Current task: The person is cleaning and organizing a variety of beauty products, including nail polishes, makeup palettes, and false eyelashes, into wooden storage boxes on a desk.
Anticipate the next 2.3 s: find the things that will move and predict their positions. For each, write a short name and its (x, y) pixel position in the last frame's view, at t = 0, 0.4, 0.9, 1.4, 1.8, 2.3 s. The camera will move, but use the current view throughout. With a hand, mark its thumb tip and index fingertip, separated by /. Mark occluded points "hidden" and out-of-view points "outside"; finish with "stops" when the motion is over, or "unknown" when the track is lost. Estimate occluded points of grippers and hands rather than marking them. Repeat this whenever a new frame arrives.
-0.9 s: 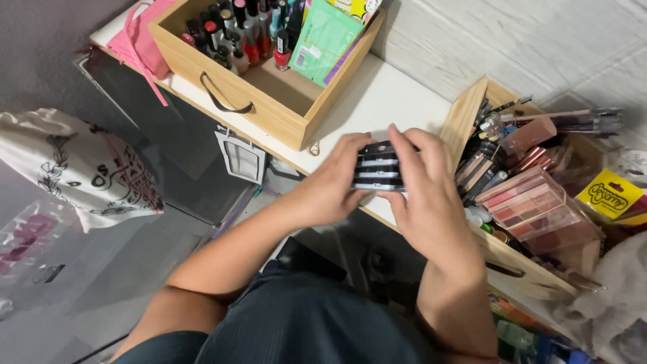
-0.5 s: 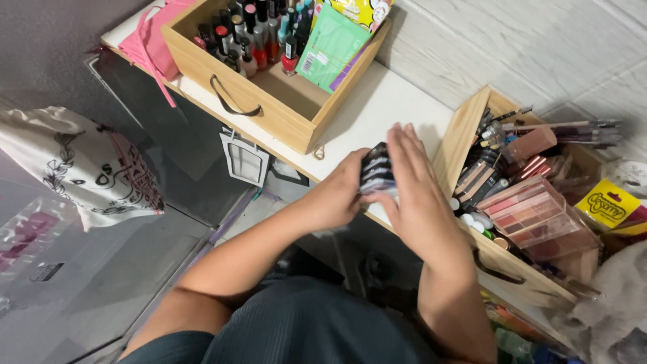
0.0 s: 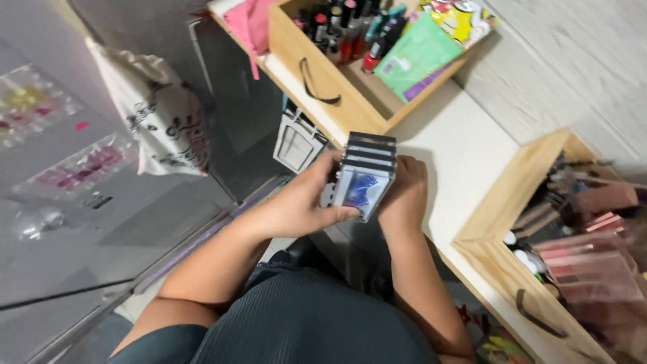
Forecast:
stack of false eyelash cases: (365, 176) (353, 190) (363, 211) (366, 211) (380, 215) (379, 220)
left hand: (359, 215)/(353, 155) (345, 228)/(351, 185) (349, 248)/(360, 214) (349, 248)/(364, 217) (362, 247)/(376, 221) (360, 252)/(375, 228)
right hand: (383, 167)/(378, 162) (390, 181)/(389, 177) (394, 193)/(389, 180) (403, 193)/(408, 191) (402, 196)/(400, 202) (450, 197)/(444, 210)

